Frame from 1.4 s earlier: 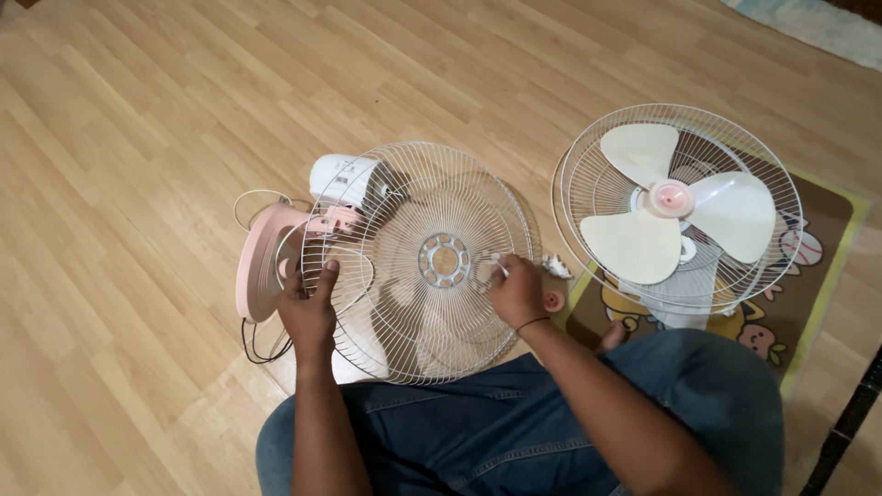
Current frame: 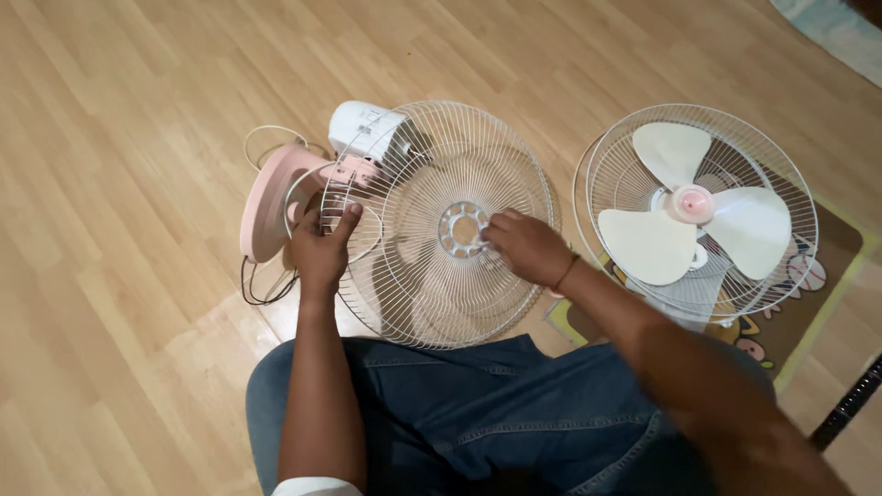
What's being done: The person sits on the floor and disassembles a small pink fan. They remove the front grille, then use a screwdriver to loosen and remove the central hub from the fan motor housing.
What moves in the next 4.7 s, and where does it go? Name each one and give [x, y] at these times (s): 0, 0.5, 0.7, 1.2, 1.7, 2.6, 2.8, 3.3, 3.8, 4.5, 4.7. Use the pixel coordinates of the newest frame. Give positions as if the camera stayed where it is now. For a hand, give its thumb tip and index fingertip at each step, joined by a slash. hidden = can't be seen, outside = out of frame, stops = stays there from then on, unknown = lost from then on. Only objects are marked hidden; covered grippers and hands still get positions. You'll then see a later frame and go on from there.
crumpled white tissue: [482, 242] [484, 262] [481, 287] [466, 296] [467, 261] [455, 254] [436, 284] [481, 317] [490, 333] [501, 354] [485, 354]
left hand: [357, 207]/[347, 208] [351, 205]/[339, 198] [349, 205]/[335, 194] [350, 203]/[340, 208] [359, 202]/[348, 210] [367, 200]/[351, 217] [361, 198]/[346, 214] [345, 202]/[331, 200] stops
right hand: [500, 254]/[489, 242] [500, 274]/[489, 264] [488, 291]/[479, 286] [474, 299]/[467, 293] [465, 267]/[465, 260] [448, 258]/[450, 251] [436, 292]/[434, 284] [492, 325]/[485, 320] [520, 319]/[520, 316] [485, 335]/[491, 333] [476, 329]/[489, 332]

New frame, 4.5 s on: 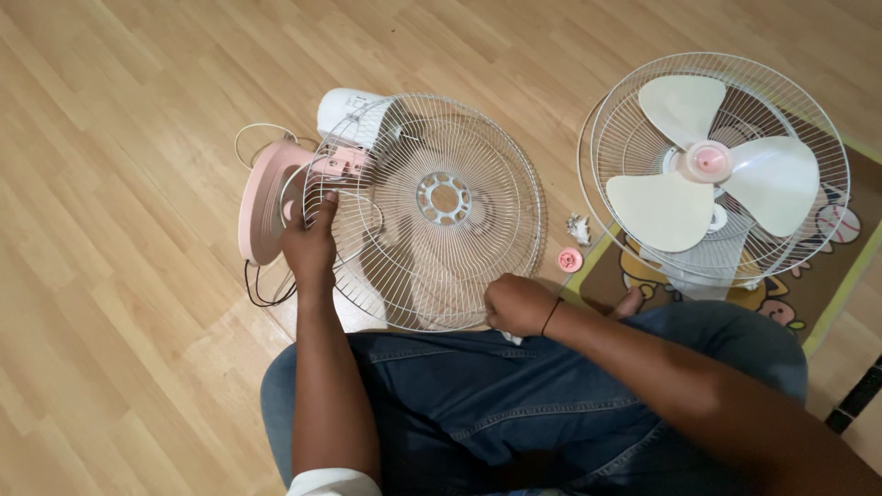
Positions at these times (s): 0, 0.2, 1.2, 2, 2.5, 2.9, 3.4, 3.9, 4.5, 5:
white wire fan grille with open hub ring: [433, 207] [434, 206] [468, 205] [455, 248] [468, 234] [492, 230] [506, 220] [498, 227] [475, 231] [476, 232]
crumpled white tissue: [511, 338] [495, 339] [681, 156] [510, 283] [515, 280] [493, 226] [469, 241] [439, 281] [466, 255] [471, 192]
left hand: [332, 196]/[319, 196] [331, 195]/[322, 199] [290, 278]/[302, 243] [328, 239]/[333, 247] [369, 223]/[368, 221] [378, 250]/[387, 210] [392, 263]/[408, 218] [380, 261]/[399, 218] [361, 256]/[381, 221] [364, 258]/[383, 219]
right hand: [493, 319]/[499, 317] [484, 314]/[498, 316] [690, 134]/[682, 138] [503, 272]/[505, 268] [506, 266]/[498, 266] [483, 236]/[482, 219] [462, 242]/[465, 239] [448, 279]/[443, 269] [470, 259]/[467, 251] [478, 198]/[465, 185]

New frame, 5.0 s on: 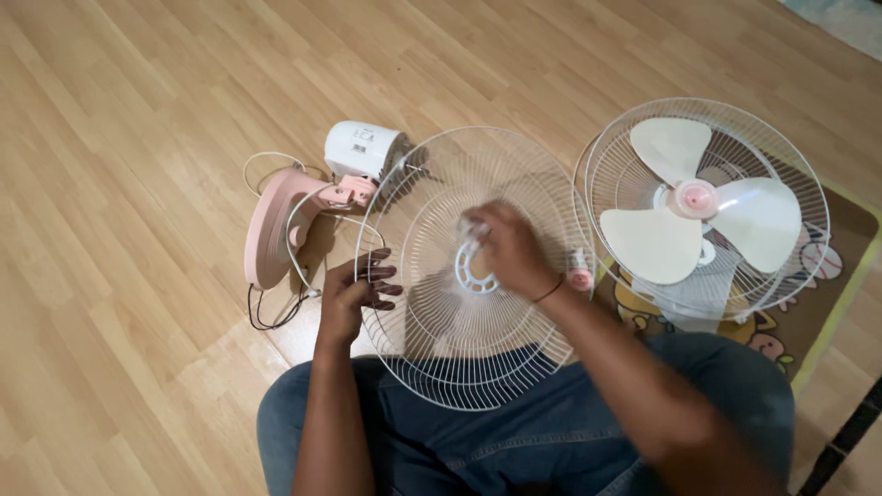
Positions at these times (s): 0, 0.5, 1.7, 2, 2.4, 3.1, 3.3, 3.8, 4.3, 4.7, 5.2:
white wire fan grille with open hub ring: [477, 267] [474, 271] [487, 267] [493, 266] [487, 266] [477, 261] [480, 259] [464, 259] [455, 262] stops
crumpled white tissue: [473, 229] [470, 279] [497, 241] [548, 201] [503, 247] [533, 236] [547, 234] [523, 269] [513, 281] [492, 282] [487, 286]
left hand: [367, 291]/[386, 253] [368, 303]/[389, 260] [363, 306]/[389, 258] [360, 307]/[387, 259] [362, 296]/[386, 255] [349, 295]/[375, 250] [350, 294]/[375, 250] [357, 285]/[376, 247] [360, 278]/[374, 253] stops
right hand: [478, 235]/[467, 222] [483, 277]/[466, 271] [515, 244]/[502, 237] [555, 209]/[547, 198] [521, 257]/[512, 246] [541, 257]/[533, 242] [549, 246]/[543, 235] [531, 269]/[526, 262] [521, 285]/[519, 277] [493, 284]/[499, 276] [494, 293]/[487, 283]

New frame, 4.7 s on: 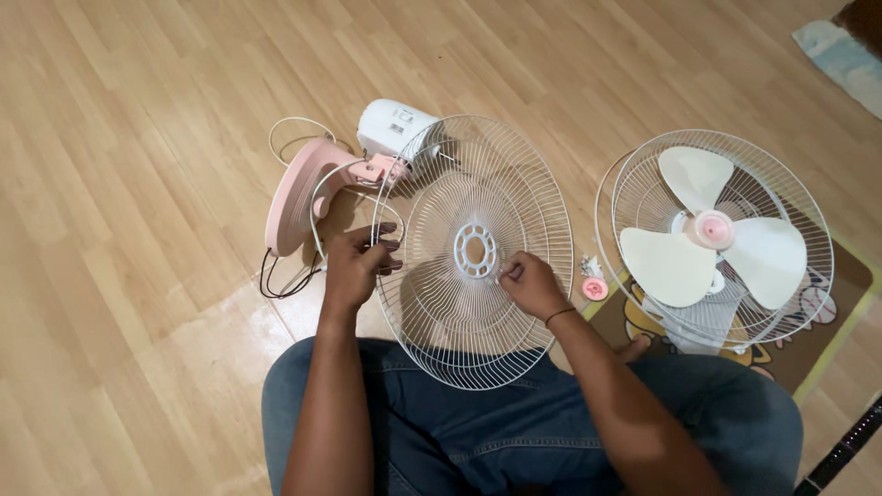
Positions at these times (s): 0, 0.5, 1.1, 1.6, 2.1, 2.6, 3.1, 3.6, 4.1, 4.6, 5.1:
white wire fan grille with open hub ring: [474, 251] [473, 254] [469, 249] [467, 249] [456, 238] [441, 211] [454, 230] [466, 234] [474, 247] [458, 211] [483, 208]
crumpled white tissue: [499, 278] [495, 281] [488, 310] [456, 322] [594, 258] [594, 288] [595, 229] [576, 256] [576, 249] [562, 276] [534, 255]
left hand: [380, 250]/[392, 230] [377, 246]/[391, 230] [368, 244]/[382, 231] [367, 245]/[380, 234] [340, 249]/[357, 222] [323, 248]/[340, 213] [330, 251]/[349, 218] [328, 252]/[357, 218] [329, 259]/[359, 226] [322, 253]/[347, 216] [357, 248]/[369, 207]
right hand: [501, 280]/[507, 273] [500, 289]/[495, 278] [486, 316]/[482, 312] [461, 325]/[453, 315] [596, 271]/[592, 259] [594, 285]/[590, 277] [599, 230]/[593, 220] [581, 255]/[571, 247] [587, 250]/[576, 242] [563, 270]/[558, 268] [639, 192]/[600, 208]

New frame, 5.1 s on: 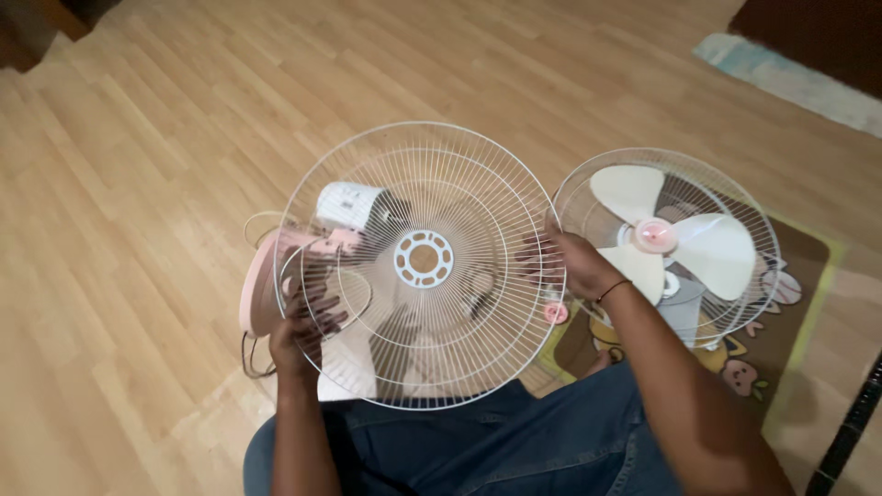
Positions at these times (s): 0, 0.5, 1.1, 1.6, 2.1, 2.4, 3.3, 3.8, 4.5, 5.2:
white wire fan grille with open hub ring: [423, 262] [577, 225] [667, 250] [660, 235] [663, 242] stops
pink fan base with white motor: [332, 242] [332, 242] [332, 242] [332, 242] [339, 242] [335, 235] [396, 295] [393, 325] [394, 322] [387, 325]
left hand: [302, 322]/[313, 281] [458, 245]/[454, 231] [572, 227]/[563, 219] [422, 263]/[424, 257] [363, 238]/[348, 232] [356, 236]/[342, 226] [394, 318]/[399, 260] [389, 346]/[401, 293] [408, 359]/[402, 288] [402, 349]/[393, 304]
right hand: [555, 222]/[528, 242] [715, 250]/[726, 226] [777, 322]/[787, 314] [720, 270]/[743, 249] [518, 313]/[519, 280] [522, 308]/[525, 284] [468, 330]/[470, 243] [441, 344]/[439, 284] [439, 343]/[437, 278] [437, 353]/[437, 277]

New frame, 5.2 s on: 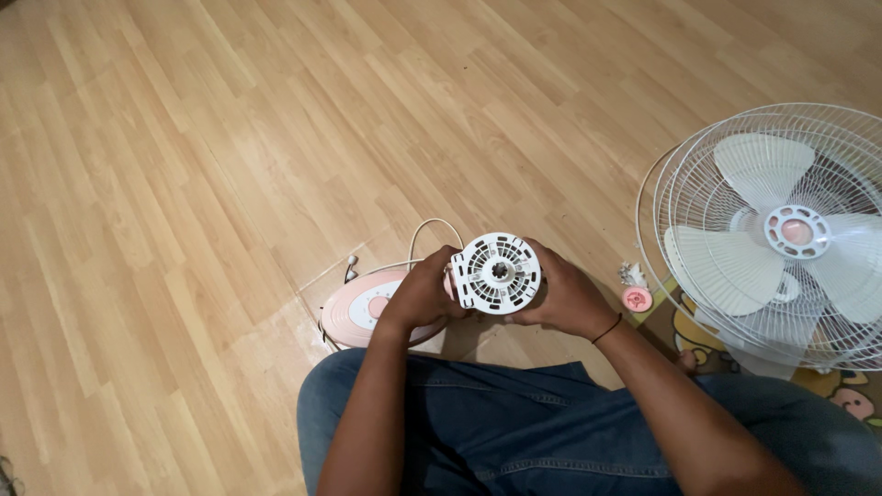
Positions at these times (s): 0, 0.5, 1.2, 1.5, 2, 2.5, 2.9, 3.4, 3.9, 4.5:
pink fan base with white motor: [456, 284] [455, 285] [456, 286] [460, 284] [458, 282] [472, 286] [473, 283] [473, 274] [487, 279] [507, 292]
left hand: [469, 311]/[465, 261] [466, 313]/[462, 266] [470, 321]/[465, 258] [481, 323]/[472, 236] [469, 317]/[469, 240] [499, 321]/[488, 235] [496, 316]/[481, 237] [487, 311]/[483, 235] [504, 316]/[492, 238] [529, 316]/[507, 234]
right hand: [507, 323]/[517, 240] [505, 327]/[518, 240] [512, 326]/[515, 243] [509, 325]/[515, 243] [516, 321]/[514, 247] [517, 310]/[508, 249] [517, 315]/[518, 265] [571, 285]/[572, 244] [835, 461]/[842, 442] outside

